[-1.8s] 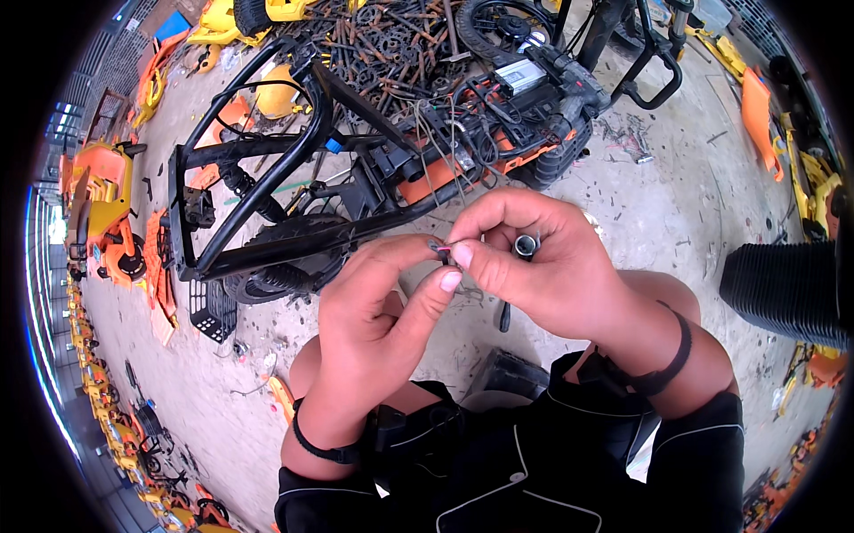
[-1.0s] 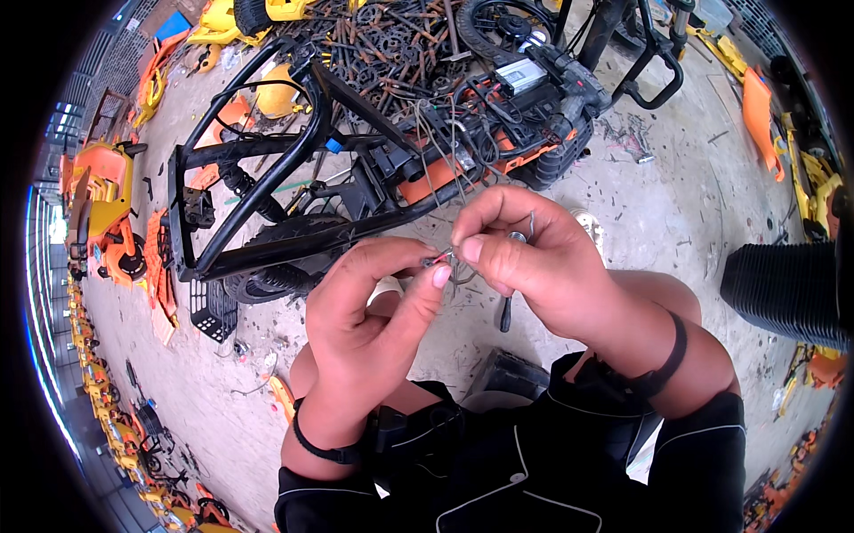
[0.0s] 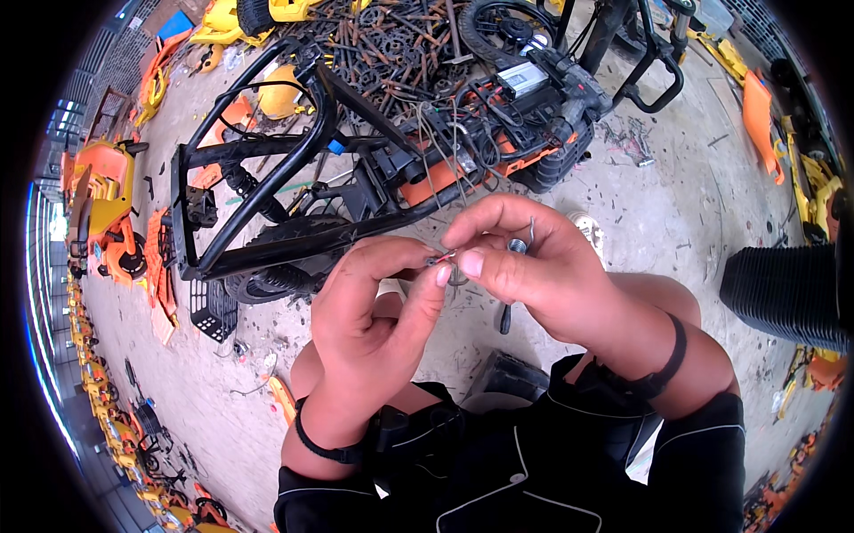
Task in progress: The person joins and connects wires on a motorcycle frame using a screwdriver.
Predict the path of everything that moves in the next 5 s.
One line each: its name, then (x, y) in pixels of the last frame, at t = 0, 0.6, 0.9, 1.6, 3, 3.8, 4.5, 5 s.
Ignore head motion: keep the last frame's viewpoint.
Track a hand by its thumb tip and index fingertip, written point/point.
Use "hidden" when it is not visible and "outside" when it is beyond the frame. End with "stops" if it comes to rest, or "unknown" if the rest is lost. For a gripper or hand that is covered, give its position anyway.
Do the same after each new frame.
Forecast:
long screwdriver with black handle: (507, 313) (507, 313) (507, 313) (507, 313) (507, 313) (440, 277) (619, 86) (660, 195)
black cable with red wire ends: (439, 259) (434, 256) (438, 257) (416, 255) (313, 208) (390, 214) (392, 197) (453, 202)
small metal socket wrench: (516, 247) (520, 246) (521, 248) (519, 229) hidden (543, 299) stops
left hand: (446, 274)/(422, 256) (445, 270)/(424, 258) (448, 270)/(427, 257) (425, 263)/(406, 249) (319, 220)/(315, 196) (397, 230)/(392, 197) (397, 213)/(394, 197) (458, 217)/(462, 200)
right hand: (461, 264)/(450, 249) (462, 265)/(460, 257) (458, 269)/(454, 249) (484, 234)/(475, 237) (528, 306)/(539, 300) (487, 293)/(492, 299) (685, 197)/(682, 137) (751, 117)/(731, 96)

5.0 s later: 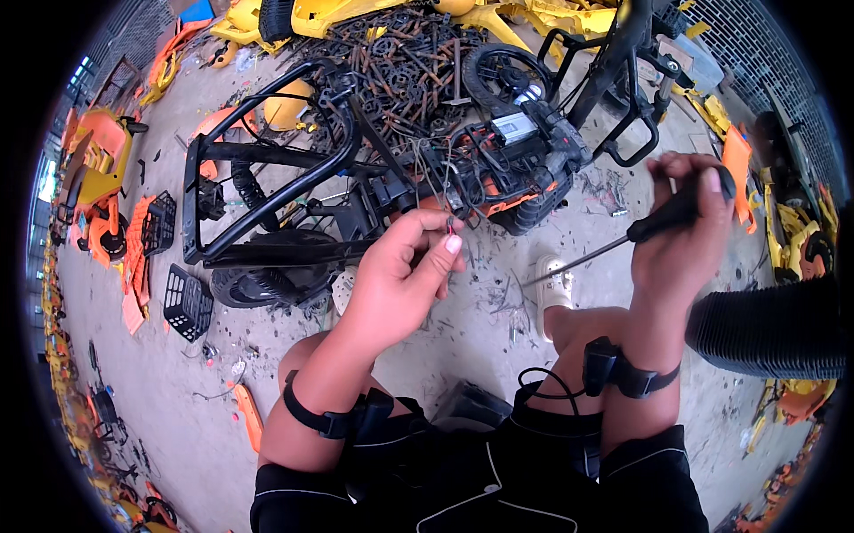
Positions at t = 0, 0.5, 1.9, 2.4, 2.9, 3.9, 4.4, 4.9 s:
long screwdriver with black handle: (627, 239) (576, 238) (540, 236) (560, 223) (608, 235) (591, 231) (599, 224) (586, 186)
black cable with red wire ends: (448, 228) (464, 247) (445, 243) (447, 240) (441, 262) (446, 272) (442, 266) (444, 265)
left hand: (451, 240)/(455, 228) (462, 269)/(453, 238) (416, 243)/(444, 231) (445, 263)/(446, 242) (443, 273)/(439, 256) (447, 284)/(447, 269) (444, 277)/(439, 264) (444, 277)/(439, 266)
right hand: (700, 167)/(687, 152) (476, 270)/(484, 231) (465, 249)/(476, 227) (513, 197)/(525, 184) (737, 169)/(722, 170) (731, 165)/(717, 174) (730, 167)/(718, 174) (620, 140)/(618, 129)

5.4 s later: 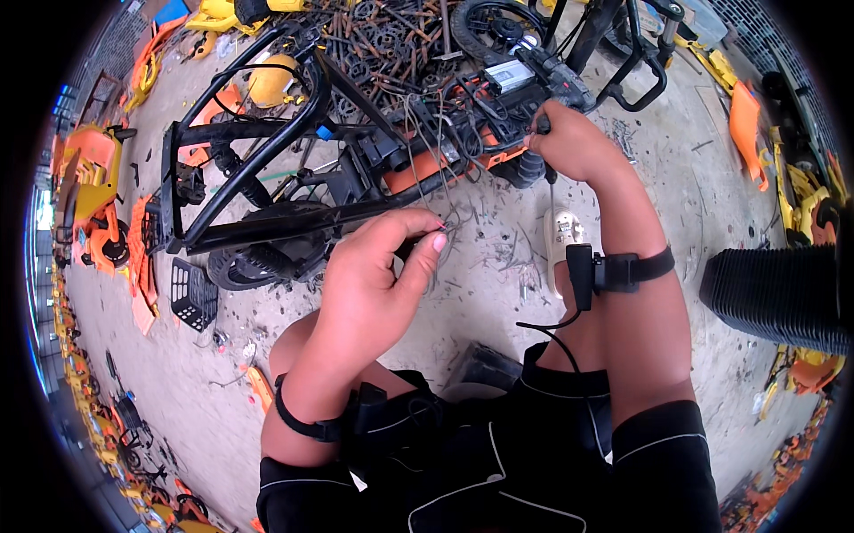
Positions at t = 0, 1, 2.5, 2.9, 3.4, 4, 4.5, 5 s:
long screwdriver with black handle: (551, 184) (583, 155) (605, 157) (636, 180) (575, 77) (396, 11) (369, 23) (366, 31)
black cable with red wire ends: (436, 229) (407, 229) (421, 235) (438, 222) (334, 157) (276, 142) stops
left hand: (439, 243)/(433, 228) (409, 244)/(404, 228) (425, 247)/(420, 234) (436, 237)/(428, 221) (335, 169)/(327, 156) (275, 156)/(270, 142) stops
right hand: (528, 128)/(542, 116) (649, 64)/(643, 65) (739, 104)/(723, 71) (780, 147)/(765, 84) unknown

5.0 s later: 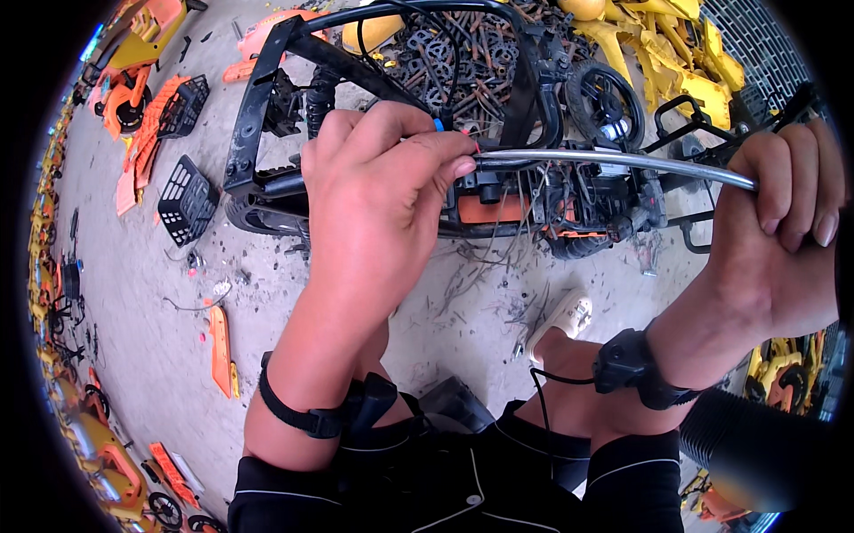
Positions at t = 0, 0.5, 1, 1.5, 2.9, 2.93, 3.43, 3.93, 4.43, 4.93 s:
long screwdriver with black handle: (681, 168) (684, 164) (678, 165) (686, 170) (729, 159) (732, 161) (754, 134) outside (658, 13) (707, 56)
left hand: (454, 162)/(462, 145) (454, 162)/(462, 146) (453, 160)/(463, 145) (449, 158)/(463, 149) (467, 166)/(469, 155) stops

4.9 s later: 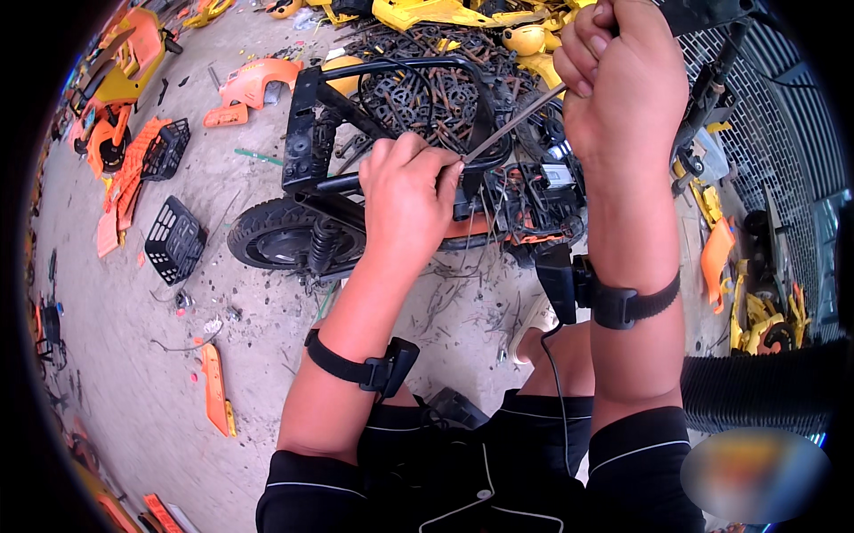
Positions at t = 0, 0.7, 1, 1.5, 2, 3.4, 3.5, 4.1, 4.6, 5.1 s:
long screwdriver with black handle: (566, 87) (564, 91) (547, 96) (549, 95) (543, 87) (602, 157) stops
right hand: outside/(613, 24) outside/(609, 26) outside/(606, 50) outside/(598, 37) outside/(583, 14) (712, 128)/(684, 167) (707, 135)/(686, 166) (716, 137)/(699, 171) (705, 132)/(690, 166) (712, 138)/(696, 174)

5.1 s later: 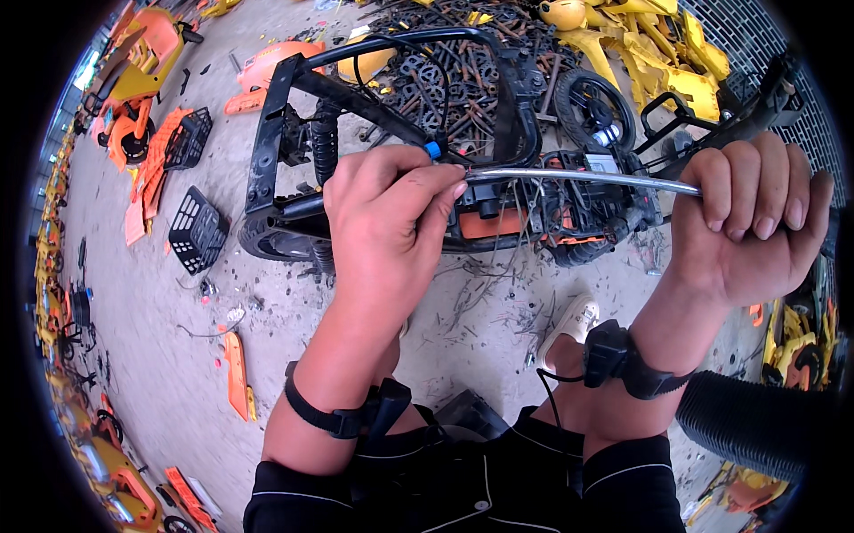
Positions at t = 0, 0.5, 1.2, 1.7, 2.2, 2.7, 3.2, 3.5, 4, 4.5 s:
long screwdriver with black handle: (663, 184) (666, 186) (745, 157) (753, 226) (687, 252) (651, 275) (657, 300) (652, 305) (651, 313) (648, 286)
black cable with red wire ends: (464, 175) (469, 175) (466, 174) (465, 168) (520, 229) (581, 269) (596, 276) (584, 284) (579, 281) (569, 274)
left hand: (450, 189)/(456, 173) (453, 191)/(456, 173) (459, 186)/(455, 173) (462, 183)/(457, 171) (507, 241)/(506, 225) (554, 274)/(571, 259) (586, 296)/(590, 269) (575, 288)/(574, 273) (570, 276)/(570, 268) (554, 294)/(559, 261)

